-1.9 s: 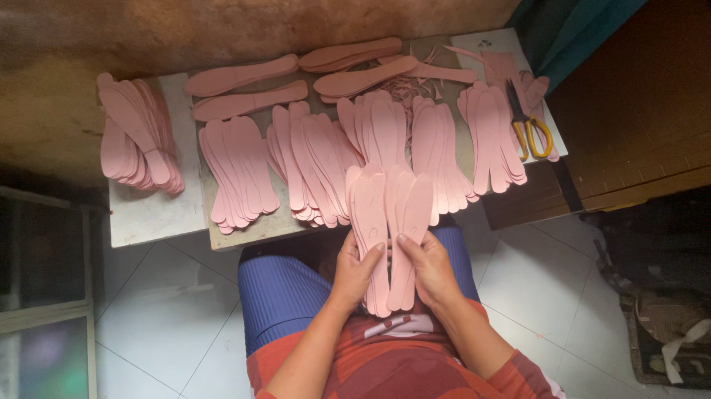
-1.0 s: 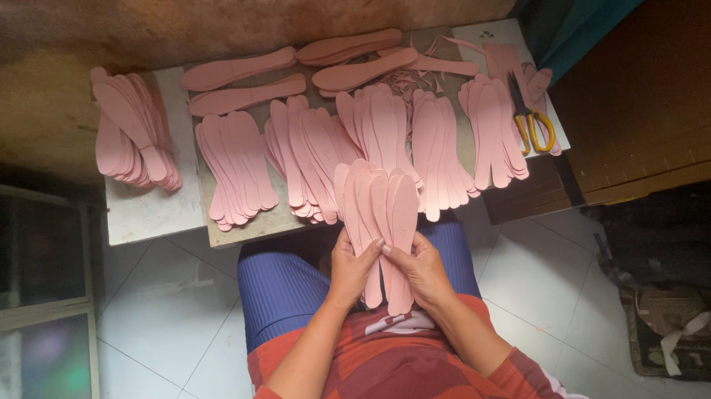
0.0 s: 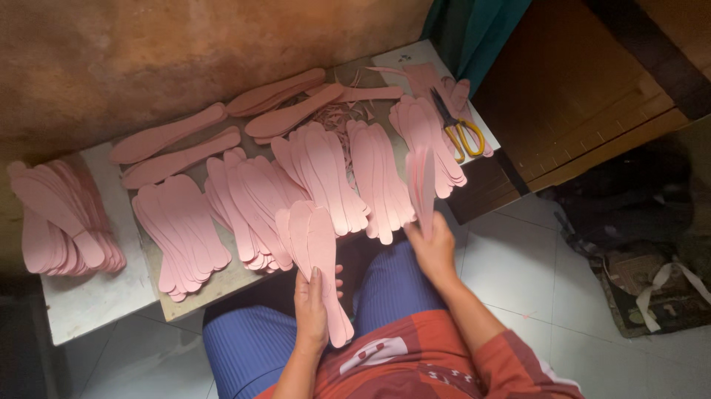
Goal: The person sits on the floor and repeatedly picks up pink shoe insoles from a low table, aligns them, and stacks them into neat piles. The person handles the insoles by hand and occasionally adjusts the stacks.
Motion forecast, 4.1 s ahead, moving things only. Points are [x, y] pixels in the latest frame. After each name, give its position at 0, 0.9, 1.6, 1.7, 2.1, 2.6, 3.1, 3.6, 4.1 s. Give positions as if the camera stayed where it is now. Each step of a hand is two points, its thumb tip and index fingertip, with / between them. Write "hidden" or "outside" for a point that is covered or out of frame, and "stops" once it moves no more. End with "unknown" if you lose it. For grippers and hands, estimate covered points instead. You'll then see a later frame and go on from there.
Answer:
bunch of pink insoles: [318, 264] [335, 258] [341, 259] [347, 262] [339, 265] [319, 262] [314, 263] [326, 258] [334, 260]
small bunch of pink insoles: [423, 194] [424, 134] [417, 146] stops
small bunch of pink insoles: hidden hidden hidden hidden [369, 258] [373, 259] [393, 212] [372, 178] [372, 178]
left hand: [316, 270]/[324, 262] [335, 265]/[333, 250] [338, 271]/[336, 255] [342, 271]/[340, 256] [336, 274]/[332, 255] [320, 272]/[320, 253] [315, 275]/[311, 257] [326, 270]/[322, 254] [326, 273]/[328, 261]
right hand: [408, 228]/[418, 219] [421, 156]/[447, 125] [362, 251]/[360, 242] [358, 254]/[354, 245] [360, 255]/[354, 244] [364, 251]/[357, 244] [384, 206]/[389, 189] [334, 252]/[339, 227] [341, 263]/[336, 257]

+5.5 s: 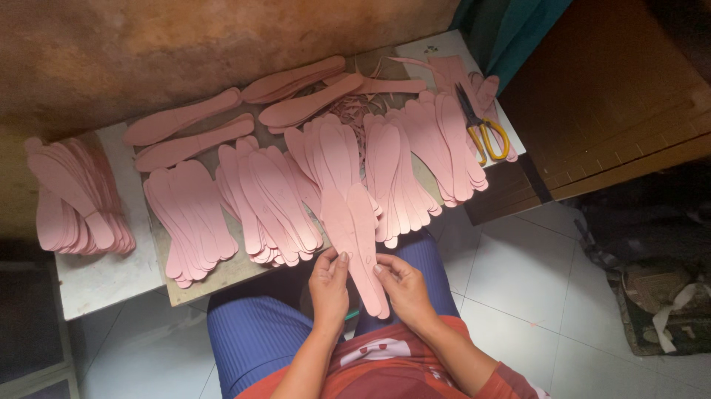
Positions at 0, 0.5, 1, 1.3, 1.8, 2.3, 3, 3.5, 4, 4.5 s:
bunch of pink insoles: [355, 246] [387, 180] hidden hidden hidden hidden hidden hidden hidden hidden
stack of pink insoles: [397, 184] [390, 183] [385, 164] [384, 163] [393, 164] [422, 149] [379, 192] [313, 223] [282, 232] [275, 255]
left hand: [343, 256]/[344, 246] [369, 267]/[364, 249] [414, 252]/[398, 224] [416, 253]/[403, 225] [379, 265]/[377, 247] [374, 167]/[369, 141] [392, 227]/[395, 212] [339, 257]/[320, 229] [321, 258]/[325, 249] [318, 277]/[313, 261]
right hand: [376, 270]/[370, 260] [395, 201]/[411, 177] [370, 189]/[411, 166] [374, 183]/[403, 172] [398, 184]/[409, 167] [395, 168]/[410, 150] [381, 259]/[368, 238] [332, 301]/[327, 278] [317, 309]/[329, 282] [314, 256]/[319, 238]

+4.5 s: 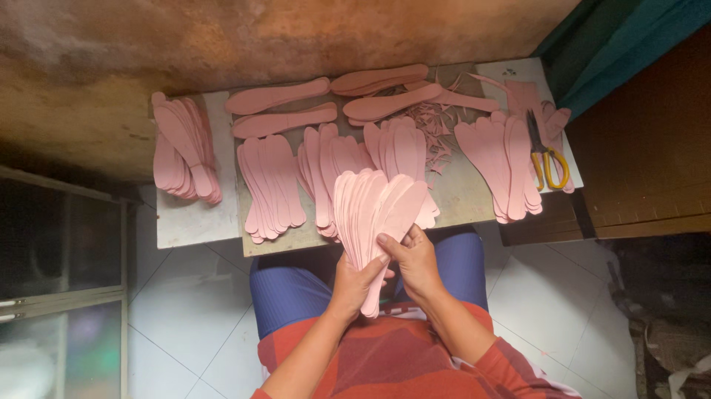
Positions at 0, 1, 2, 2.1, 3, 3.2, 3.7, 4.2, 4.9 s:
stack of pink insoles: [371, 231] [361, 228] [364, 231] [365, 231] [378, 231] [347, 218] [367, 223] [376, 231] [355, 226]
thin stack of pink insoles: hidden [402, 239] [410, 236] [406, 238] [408, 242] [411, 245] [466, 174] [458, 182] [459, 187]
left hand: [385, 258]/[380, 243] [374, 246]/[372, 236] [374, 250]/[373, 237] [375, 251]/[371, 237] [391, 252]/[381, 237] [370, 234]/[361, 225] [384, 240]/[381, 234] [374, 241]/[384, 240] [379, 251]/[368, 236]
right hand: [384, 239]/[388, 225] [407, 234]/[399, 227] [410, 234]/[399, 226] [405, 234]/[396, 226] [410, 240]/[400, 228] [407, 243]/[399, 233] [460, 172]/[479, 148] [442, 175]/[458, 158] [407, 234]/[398, 227]

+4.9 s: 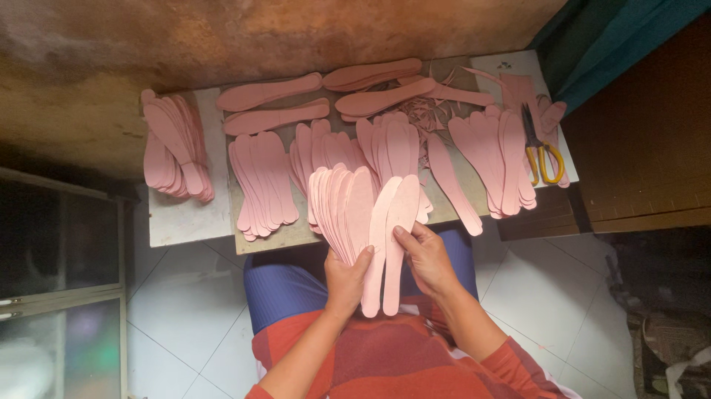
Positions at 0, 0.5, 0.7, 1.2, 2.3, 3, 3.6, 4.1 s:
stack of pink insoles: [345, 224] [352, 225] [349, 226] [353, 230] [351, 232] [316, 219] [306, 205] [303, 219]
thin stack of pink insoles: [392, 238] [386, 244] [395, 237] [387, 246] [381, 243] [357, 243] [349, 240] [390, 173]
left hand: [370, 249]/[358, 234] [372, 246]/[361, 232] [354, 241]/[362, 234] [373, 249]/[362, 232] [368, 248]/[361, 237] [333, 229]/[332, 223] [335, 222]/[333, 214] [308, 230]/[321, 228]
right hand: [397, 232]/[389, 224] [388, 230]/[385, 226] [399, 225]/[390, 215] [384, 235]/[376, 229] [380, 235]/[369, 227] [359, 301]/[356, 281] [371, 270]/[368, 246] [408, 186]/[401, 166]

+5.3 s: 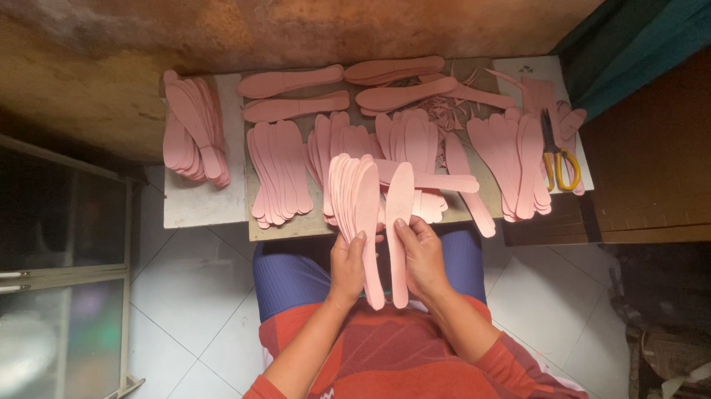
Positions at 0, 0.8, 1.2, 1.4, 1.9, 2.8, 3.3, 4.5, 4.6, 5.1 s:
stack of pink insoles: [358, 219] [349, 220] [346, 222] [345, 223] [359, 225] [359, 224] [359, 228] [260, 237] [264, 236] [322, 225]
thin stack of pink insoles: [398, 231] [390, 233] [390, 236] [401, 232] [396, 237] [395, 236] [387, 248] [307, 197] [303, 199] [296, 198]
left hand: [362, 233]/[369, 222] [375, 235]/[360, 221] [376, 237]/[364, 224] [363, 233]/[356, 226] [382, 239]/[372, 228] [380, 238]/[373, 228] [377, 241]/[375, 238] [264, 247]/[279, 232] [270, 242]/[283, 228] [335, 234]/[337, 226]
right hand: [398, 222]/[392, 220] [395, 229]/[390, 221] [399, 227]/[395, 222] [411, 222]/[404, 217] [403, 226]/[392, 219] [401, 224]/[389, 216] [386, 235]/[373, 227] [292, 206]/[286, 188] [294, 212]/[281, 183] [346, 219]/[348, 213]

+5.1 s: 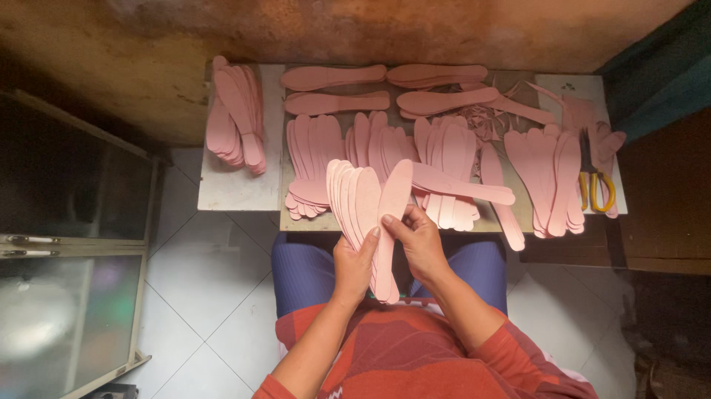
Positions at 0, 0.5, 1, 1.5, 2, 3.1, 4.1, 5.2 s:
stack of pink insoles: [362, 222] [375, 221] [378, 221] [377, 223] [362, 218] [289, 240] [464, 133] [466, 137]
thin stack of pink insoles: [391, 219] [408, 228] [413, 231] [409, 233] [422, 249] [333, 150] stops
left hand: [375, 232]/[375, 224] [392, 234]/[392, 226] [392, 232]/[396, 225] [393, 234]/[391, 229] [376, 228]/[371, 224] [302, 255]/[310, 259] [374, 237]/[372, 225] [405, 270]/[404, 261]
right hand: [388, 217]/[388, 212] [415, 221]/[411, 211] [418, 219]/[409, 215] [409, 223]/[402, 217] [426, 232]/[417, 229] [330, 156]/[325, 125] [493, 143]/[486, 121] [518, 232]/[544, 219]

